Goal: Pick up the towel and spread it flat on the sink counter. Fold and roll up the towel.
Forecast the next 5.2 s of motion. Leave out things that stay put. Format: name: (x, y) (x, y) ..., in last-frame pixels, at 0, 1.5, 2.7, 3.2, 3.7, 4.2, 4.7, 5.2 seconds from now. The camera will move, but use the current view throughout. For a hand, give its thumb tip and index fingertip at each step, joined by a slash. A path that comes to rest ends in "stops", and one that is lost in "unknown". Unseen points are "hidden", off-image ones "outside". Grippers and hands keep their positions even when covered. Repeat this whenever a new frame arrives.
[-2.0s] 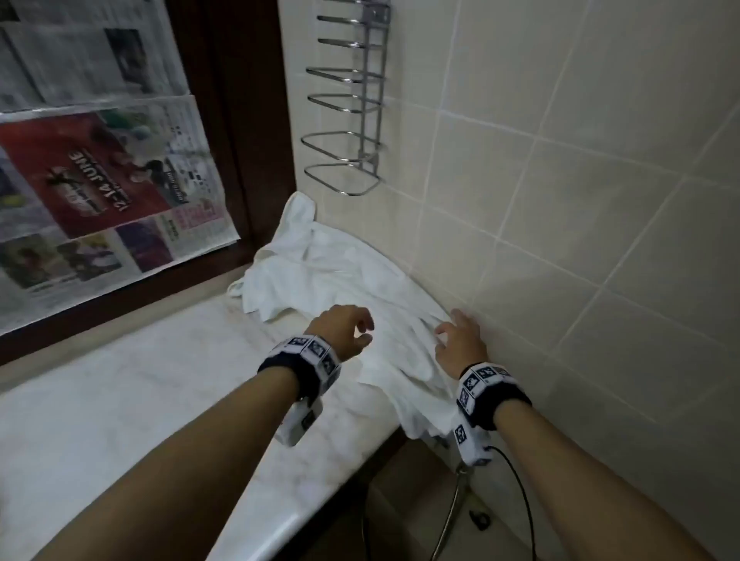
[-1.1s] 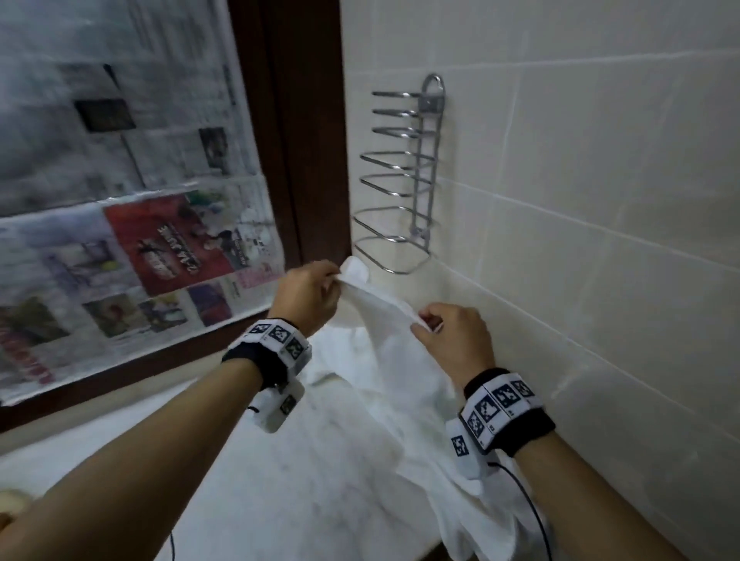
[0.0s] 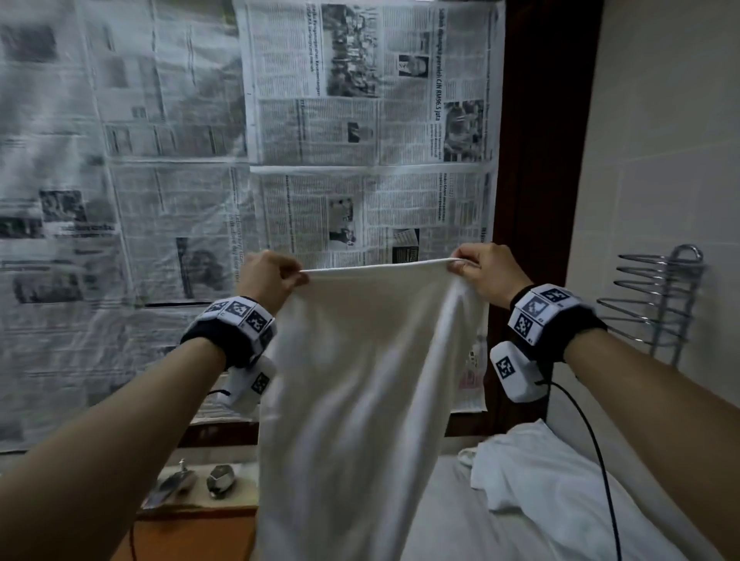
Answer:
white hand towel: (353, 428) (378, 494) outside outside outside outside outside outside
left hand: (305, 275)/(303, 274) (293, 267)/(296, 281) outside outside outside outside outside (379, 549)/(371, 529)
right hand: (447, 262)/(452, 271) (455, 255)/(456, 268) outside outside outside outside outside outside/(392, 536)

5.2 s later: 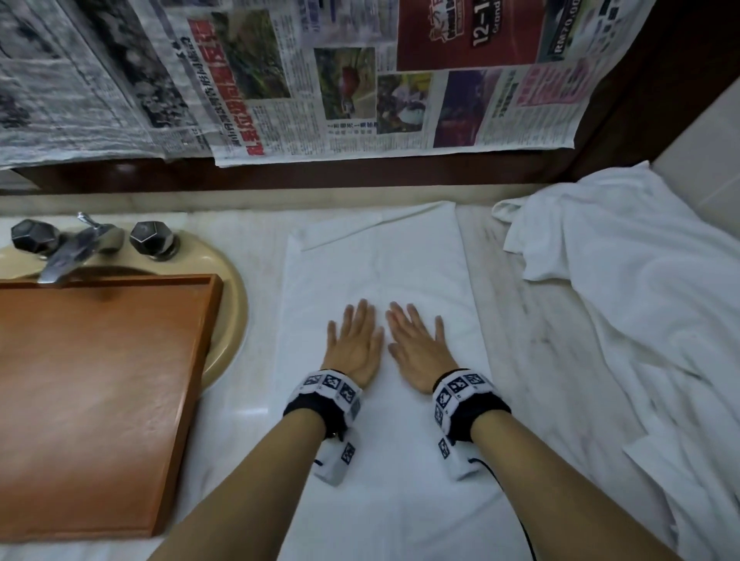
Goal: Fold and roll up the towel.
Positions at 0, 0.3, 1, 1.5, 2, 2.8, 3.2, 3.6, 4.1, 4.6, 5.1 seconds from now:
white hand towel: (384, 364) (383, 356) (385, 364) (388, 353) (384, 337) (386, 366) (384, 376) (387, 384) (384, 394) stops
left hand: (377, 328)/(367, 302) (331, 302)/(313, 281) (340, 293)/(326, 271) (365, 275)/(359, 251) (366, 245)/(368, 231) (344, 300)/(339, 275) (346, 345)/(344, 315) (353, 406)/(349, 368) (331, 451)/(322, 410) (330, 478)/(314, 432) (364, 390)/(352, 358)
right hand: (394, 342)/(394, 308) (426, 314)/(445, 286) (416, 305)/(428, 275) (396, 283)/(397, 257) (386, 270)/(387, 231) (419, 300)/(431, 270) (427, 352)/(439, 318) (426, 402)/(434, 362) (437, 448)/(448, 406) (454, 482)/(466, 436) (382, 406)/(384, 368)

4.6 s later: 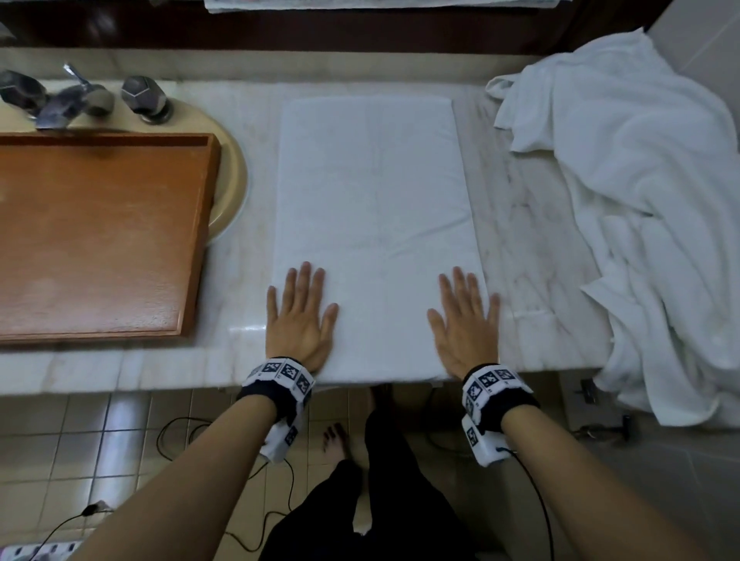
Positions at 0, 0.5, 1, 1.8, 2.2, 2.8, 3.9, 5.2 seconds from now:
white hand towel: (377, 243) (378, 245) (379, 235) (375, 227) (372, 217) (331, 207) (331, 213) (330, 236)
left hand: (329, 305)/(315, 271) (359, 238)/(347, 216) (341, 164)/(332, 142) (362, 131)/(348, 131) (394, 153)/(381, 169) (293, 143)/(284, 161) (275, 153)/(279, 167) (308, 245)/(312, 248)
right hand: (436, 311)/(448, 279) (375, 255)/(377, 225) (395, 151)/(399, 129) (397, 84)/(394, 76) (369, 58)/(365, 66) (307, 65)/(316, 77) (300, 113)/(291, 93) (348, 255)/(351, 204)

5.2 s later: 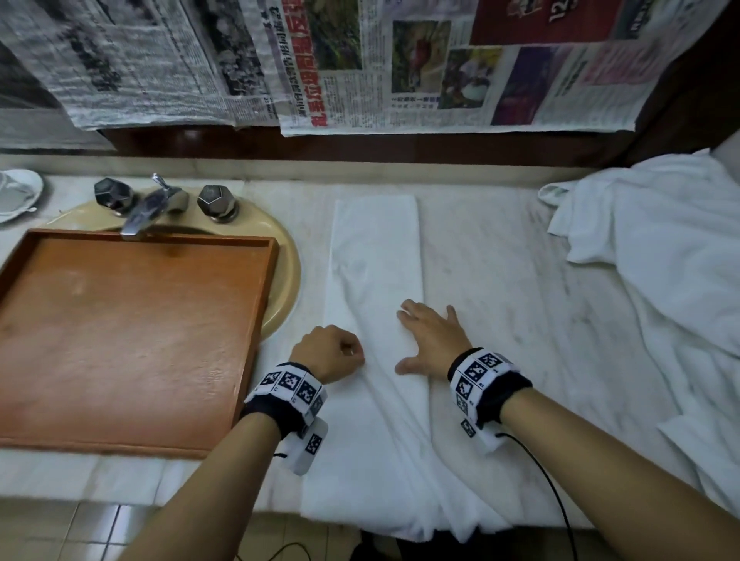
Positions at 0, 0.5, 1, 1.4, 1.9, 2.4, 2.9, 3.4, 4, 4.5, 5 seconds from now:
white hand towel: (379, 347) (374, 360) (374, 365) (374, 367) (373, 370) (373, 362) (371, 372) (369, 370) (370, 366) (370, 366) (369, 358)
left hand: (358, 358)/(361, 362) (355, 425)/(366, 425) (318, 471)/(346, 475) (301, 493)/(333, 516) (303, 517)/(316, 540) (292, 511)/(310, 487) (318, 501)/(309, 495) (307, 495)/(296, 502) (307, 477)/(303, 486) (304, 465)/(305, 472) (310, 423)/(309, 432)
right hand: (397, 368)/(402, 311) (402, 390)/(403, 345) (411, 462)/(408, 355) (410, 461)/(411, 358) (411, 460)/(413, 359) (414, 454)/(437, 447) (334, 457)/(314, 454) (335, 421)/(318, 420) (316, 412)/(318, 415) (325, 386)/(318, 393) (322, 360)/(317, 369)

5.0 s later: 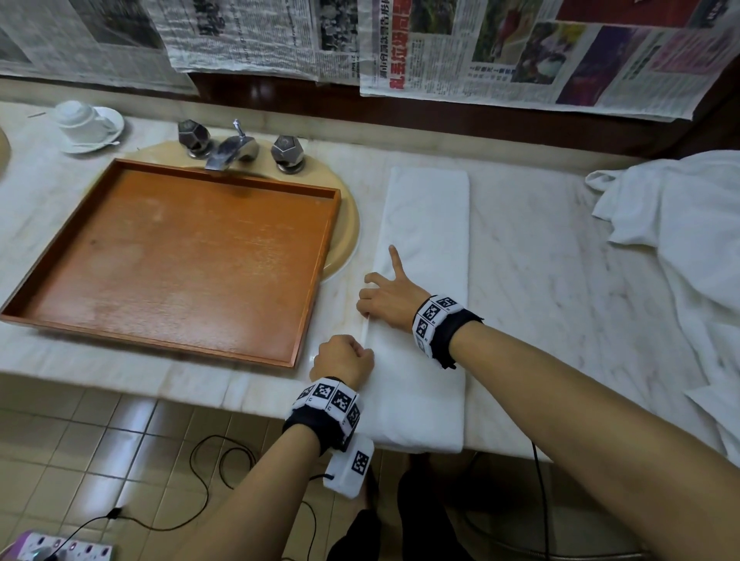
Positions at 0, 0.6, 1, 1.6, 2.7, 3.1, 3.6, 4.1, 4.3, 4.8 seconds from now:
white hand towel: (422, 303) (420, 302) (419, 304) (425, 298) (438, 297) (438, 297) (439, 296) (439, 296) (439, 291) (443, 278)
left hand: (367, 351)/(365, 359) (431, 302)/(422, 273) (431, 259)/(417, 238) (412, 271)/(408, 243) (397, 263)/(388, 237) (399, 296)/(387, 269) (425, 342)/(422, 307) (419, 345)/(416, 310) (419, 333)/(414, 298) (412, 357)/(408, 320)
right hand: (382, 297)/(374, 307) (445, 303)/(458, 275) (448, 295)/(457, 268) (450, 282)/(467, 254) (489, 274)/(506, 251) (495, 308)/(515, 284) (443, 349)/(451, 314) (440, 353)/(455, 319) (444, 338)/(457, 305) (450, 365)/(459, 330)

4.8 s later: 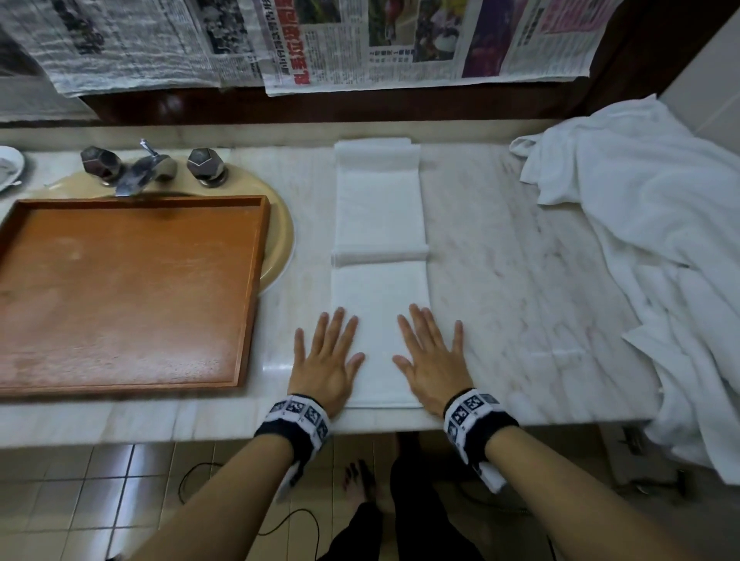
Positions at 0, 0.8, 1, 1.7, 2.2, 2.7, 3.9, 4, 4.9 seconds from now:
white hand towel: (380, 268) (379, 275) (380, 275) (379, 272) (381, 283) (383, 288) (384, 257) (385, 257) (388, 271)
left hand: (359, 353)/(351, 317) (331, 395)/(322, 399) (331, 398)/(325, 398) (349, 341)/(322, 316) (344, 322)/(331, 315) (352, 286)/(321, 272) (359, 289)/(354, 259) (344, 290)/(330, 262) (378, 385)/(369, 373)
right hand: (397, 354)/(403, 317) (383, 384)/(377, 379) (388, 398)/(379, 396) (415, 352)/(437, 320) (421, 324)/(418, 321) (404, 311)/(412, 276) (414, 298)/(421, 266) (438, 296)/(457, 270) (395, 388)/(400, 371)

